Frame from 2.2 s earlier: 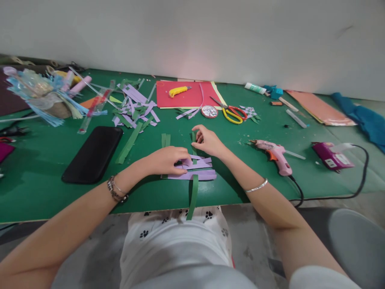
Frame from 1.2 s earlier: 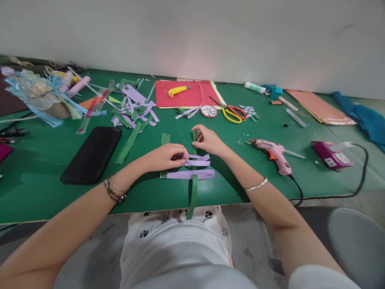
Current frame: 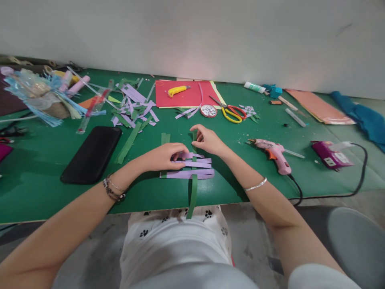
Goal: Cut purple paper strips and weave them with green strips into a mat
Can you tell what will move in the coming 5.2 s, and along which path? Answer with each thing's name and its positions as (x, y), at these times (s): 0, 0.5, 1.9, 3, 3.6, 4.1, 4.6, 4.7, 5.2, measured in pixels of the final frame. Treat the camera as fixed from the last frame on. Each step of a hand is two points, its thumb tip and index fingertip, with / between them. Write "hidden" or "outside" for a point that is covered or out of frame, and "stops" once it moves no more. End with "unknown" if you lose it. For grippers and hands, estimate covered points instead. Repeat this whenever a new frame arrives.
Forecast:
green paper strip: (194, 175) (194, 174) (193, 154) (193, 148) (193, 154) (193, 154) (193, 154) (192, 154) (190, 151)
purple paper strip: (192, 155) (191, 156) (187, 157) (182, 155) (184, 156) (188, 155) (184, 156) stops
purple paper strip: (190, 164) (190, 164) (186, 164) stops
left hand: (184, 164)/(184, 162) (182, 172)/(181, 170) (182, 171)/(187, 162) (167, 170)/(169, 148) (167, 169)/(170, 156) (175, 170)/(175, 151) unknown
right hand: (192, 144)/(190, 133) (197, 136)/(196, 127) (199, 134)/(200, 116) (191, 159)/(186, 154) (195, 155)/(188, 151) (203, 154)/(198, 147) (197, 167)/(189, 160) (195, 166)/(188, 160) (198, 168)/(194, 164)

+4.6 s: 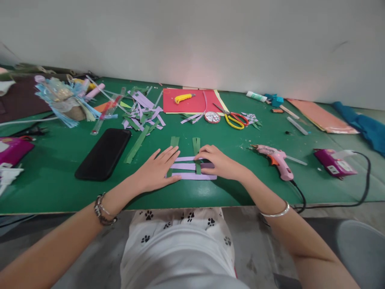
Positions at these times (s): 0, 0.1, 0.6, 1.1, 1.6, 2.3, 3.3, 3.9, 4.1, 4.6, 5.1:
green paper strip: (197, 157) (196, 157) (194, 154) (194, 154) (194, 154) (194, 154) (194, 151) (190, 154) (186, 154) (180, 154) (178, 145)
purple paper strip: (189, 166) (189, 166) (188, 166) (188, 166) (187, 166) (188, 165) (207, 163) (195, 165) (193, 166) (193, 166) (187, 167)
purple paper strip: (192, 177) (192, 177) (192, 177) (190, 173) (189, 173) (189, 172) (210, 168) (199, 171) (197, 171) (194, 172) (181, 172)
right hand: (201, 170)/(194, 162) (199, 168)/(192, 162) (202, 170)/(198, 166) (201, 175)/(195, 166) (198, 177)/(194, 171) (199, 173)/(200, 172) (204, 167)/(199, 166) (202, 168)/(199, 170) (202, 167)/(197, 163) (199, 172)/(193, 157) (182, 170)/(182, 153)

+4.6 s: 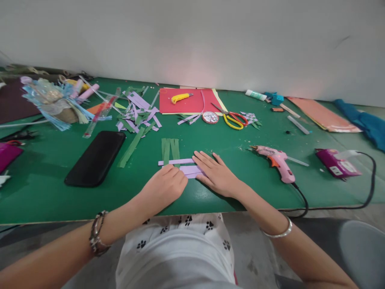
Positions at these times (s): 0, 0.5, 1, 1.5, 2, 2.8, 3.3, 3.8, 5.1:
green paper strip: (176, 157) (174, 147) (173, 147) (174, 158) (174, 158) (174, 158) (172, 157) (172, 153) (172, 157)
purple paper strip: (185, 161) (180, 162) (180, 162) (179, 162) (178, 162) (178, 160) (176, 161) (173, 160) (177, 164)
purple paper strip: (189, 169) (183, 170) (183, 170) (180, 170) (167, 170) (166, 170) (165, 168) hidden (178, 170)
purple paper strip: (191, 176) (177, 176) (177, 177) (179, 176) (179, 176) (178, 176) (176, 177) (174, 177) (178, 174)
left hand: (182, 179)/(178, 186) (182, 180)/(180, 157) (181, 178)/(181, 158) (166, 179)/(165, 156) (168, 177)/(168, 154) (168, 178)/(166, 157) (167, 173)/(168, 156) (168, 172)/(171, 155) (160, 179)/(163, 161)
right hand: (196, 176)/(190, 160) (178, 174)/(178, 155) (181, 175)/(181, 156) (185, 173)/(182, 174) (181, 180)/(178, 175) (179, 179)/(179, 174) (175, 180)/(176, 176) (171, 181)/(170, 176) (179, 178)/(177, 161)

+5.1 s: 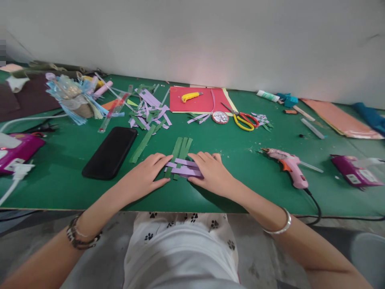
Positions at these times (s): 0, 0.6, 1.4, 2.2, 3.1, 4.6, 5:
green paper strip: (182, 156) (192, 153) (195, 152) stops
green paper strip: (177, 149) (182, 147) (186, 139) (186, 148) stops
purple paper strip: (187, 162) (197, 156) (200, 155) stops
purple paper strip: (187, 169) (199, 165) (201, 162) (201, 162) (201, 163) (191, 162) (189, 162)
purple paper strip: (188, 173) (203, 169) (199, 168) (200, 171) stops
left hand: (170, 176)/(172, 158) (191, 178)/(187, 160) (193, 172)/(193, 151) (195, 172)/(193, 151) (189, 182)/(193, 177) (184, 183)/(192, 178) (184, 183)/(191, 177)
right hand: (188, 177)/(187, 159) (207, 168)/(202, 160) (200, 165)/(202, 171) (201, 170)/(207, 174) (202, 171)/(210, 174) (200, 174)/(197, 171) (200, 173)/(194, 171)

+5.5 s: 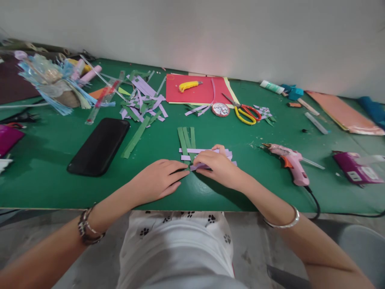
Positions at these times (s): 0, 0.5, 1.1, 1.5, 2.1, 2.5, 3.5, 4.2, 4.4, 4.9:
purple paper strip: (186, 158) (186, 158) (186, 158) (198, 157) (199, 158) (200, 154) (202, 158) stops
purple paper strip: (199, 166) (200, 166) (201, 166) (209, 166) stops
left hand: (180, 181)/(188, 174) (180, 180)/(188, 175) (179, 180)/(187, 173) (179, 180)/(186, 173) (195, 196)/(191, 170) stops
right hand: (197, 169)/(195, 170) (197, 169)/(195, 171) (193, 169)/(193, 171) (199, 160)/(199, 160) (203, 160)/(203, 158) (202, 154)/(203, 158) (200, 157)/(203, 162) (199, 160)/(206, 165) (204, 160)/(205, 164) (198, 159)/(200, 163)

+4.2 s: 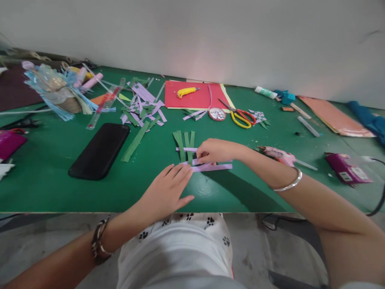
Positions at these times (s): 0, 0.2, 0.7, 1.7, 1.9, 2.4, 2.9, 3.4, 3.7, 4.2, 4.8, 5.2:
purple paper strip: (194, 149) (194, 149) (194, 149) (194, 149) (194, 149) (202, 151) (193, 149) (199, 152) (203, 155) (199, 157) stops
right hand: (197, 163)/(204, 167) (202, 162)/(203, 166) (196, 161)/(198, 166) (201, 163)/(203, 167) (203, 164)/(208, 169) (204, 154)/(201, 150) (193, 151)/(200, 156) (197, 154)/(196, 154) (199, 155)/(204, 160) (201, 158)/(203, 164) (199, 159)/(206, 165) (199, 159)/(207, 165)

